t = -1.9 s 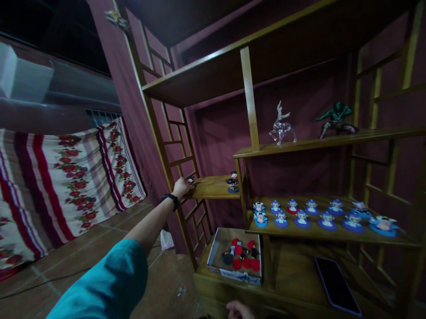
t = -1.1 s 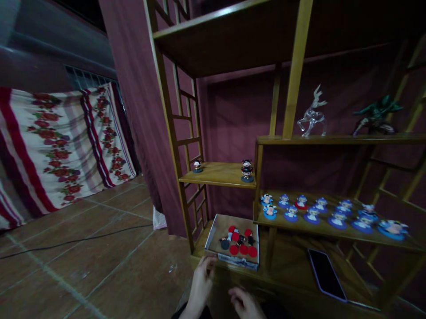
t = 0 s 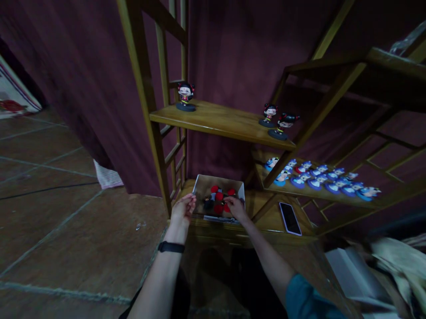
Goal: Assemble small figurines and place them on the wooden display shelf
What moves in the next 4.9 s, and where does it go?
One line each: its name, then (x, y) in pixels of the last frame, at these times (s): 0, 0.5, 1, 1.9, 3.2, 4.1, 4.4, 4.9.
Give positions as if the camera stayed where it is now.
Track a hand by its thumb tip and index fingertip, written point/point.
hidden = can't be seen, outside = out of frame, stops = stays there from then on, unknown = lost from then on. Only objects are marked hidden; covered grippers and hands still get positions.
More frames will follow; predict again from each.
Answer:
round dark gray base: (208, 205) (208, 205) (214, 209) (191, 194) (211, 200) (216, 203) (210, 198) (209, 198)
small black-haired doll figurine: hidden hidden hidden hidden (233, 195) (228, 196) (227, 196) (224, 195)
left hand: (193, 199)/(192, 195) (196, 198)/(194, 193) (214, 209)/(214, 204) (195, 195)/(194, 190) (212, 203)/(211, 196) (218, 205)/(217, 200) (211, 200)/(211, 196) (210, 200)/(210, 196)
right hand: (227, 202)/(222, 200) (208, 209)/(211, 200) (214, 215)/(215, 205) (208, 204)/(206, 201) (234, 199)/(235, 193) (228, 200)/(228, 192) (228, 198)/(228, 191) (226, 198)/(225, 190)

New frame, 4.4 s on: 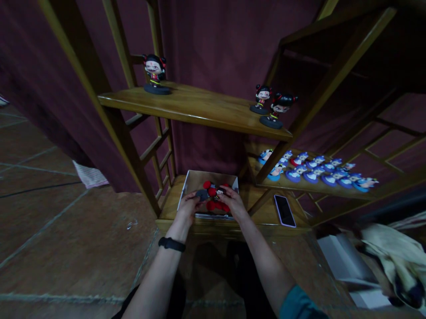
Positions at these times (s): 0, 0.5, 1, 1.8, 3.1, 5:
round dark gray base: (202, 195) (201, 194) (206, 197) (207, 195) (210, 199) (194, 194)
small black-haired doll figurine: (218, 193) (215, 192) (215, 190) (215, 191) (214, 191) (194, 188)
left hand: (202, 198)/(201, 193) (200, 198)/(200, 193) (206, 199)/(206, 195) (208, 198)/(206, 196) (207, 198)/(207, 197) (194, 193)/(195, 192)

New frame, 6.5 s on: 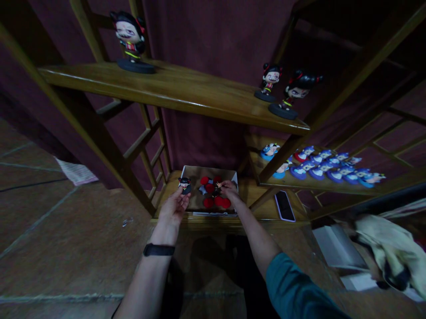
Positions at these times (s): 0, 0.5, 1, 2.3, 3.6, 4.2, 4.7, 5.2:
round dark gray base: (187, 190) (189, 191) (188, 191) (201, 199) (203, 201) (207, 200) (209, 201) hidden
small black-haired doll figurine: (184, 183) (186, 184) (185, 184) (209, 193) (216, 194) (210, 192) stops
left hand: (182, 189)/(183, 189) (185, 189)/(185, 190) (185, 189)/(185, 190) (205, 197)/(203, 197) (210, 200)/(207, 199) (205, 201)/(203, 200) (212, 202)/(207, 194) (213, 207)/(209, 193)
right hand: (221, 187)/(220, 185) (219, 193)/(214, 189) (221, 190)/(217, 188) (208, 199)/(208, 189) (211, 198)/(210, 193) (213, 199)/(210, 190) (213, 198)/(209, 196) (213, 199)/(211, 192)

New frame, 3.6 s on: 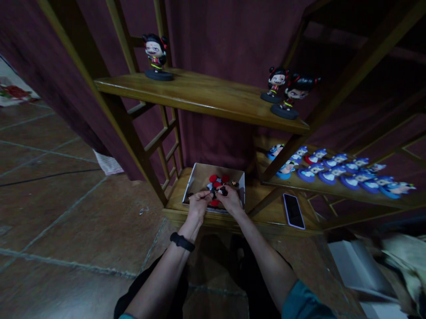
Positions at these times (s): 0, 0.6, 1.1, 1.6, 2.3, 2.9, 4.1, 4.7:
small black-haired doll figurine: (222, 191) (217, 188) (216, 189) (218, 187) (222, 191) (219, 194) (213, 190) (213, 189)

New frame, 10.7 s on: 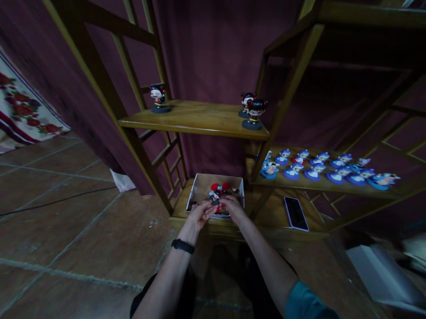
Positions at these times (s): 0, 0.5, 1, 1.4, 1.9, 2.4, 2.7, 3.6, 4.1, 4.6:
round dark gray base: (216, 203) (218, 222) (229, 257) (227, 261) hidden hidden hidden (224, 255) stops
small black-haired doll figurine: (215, 197) (217, 215) (228, 247) (229, 256) (221, 252) (227, 253) (224, 254) (223, 244) stops
left hand: (212, 203)/(210, 203) (214, 219)/(213, 218) (228, 254)/(224, 246) (229, 271)/(226, 263) (213, 266)/(218, 246) (216, 265)/(223, 245) (219, 266)/(222, 249) (226, 251)/(221, 247) stops
right hand: (219, 200)/(219, 200) (223, 217)/(220, 213) (232, 256)/(229, 245) (231, 263)/(228, 245) (223, 255)/(220, 240) (227, 253)/(225, 238) (227, 256)/(224, 242) (228, 252)/(225, 242) (226, 249)/(225, 241) (225, 249)/(226, 241)

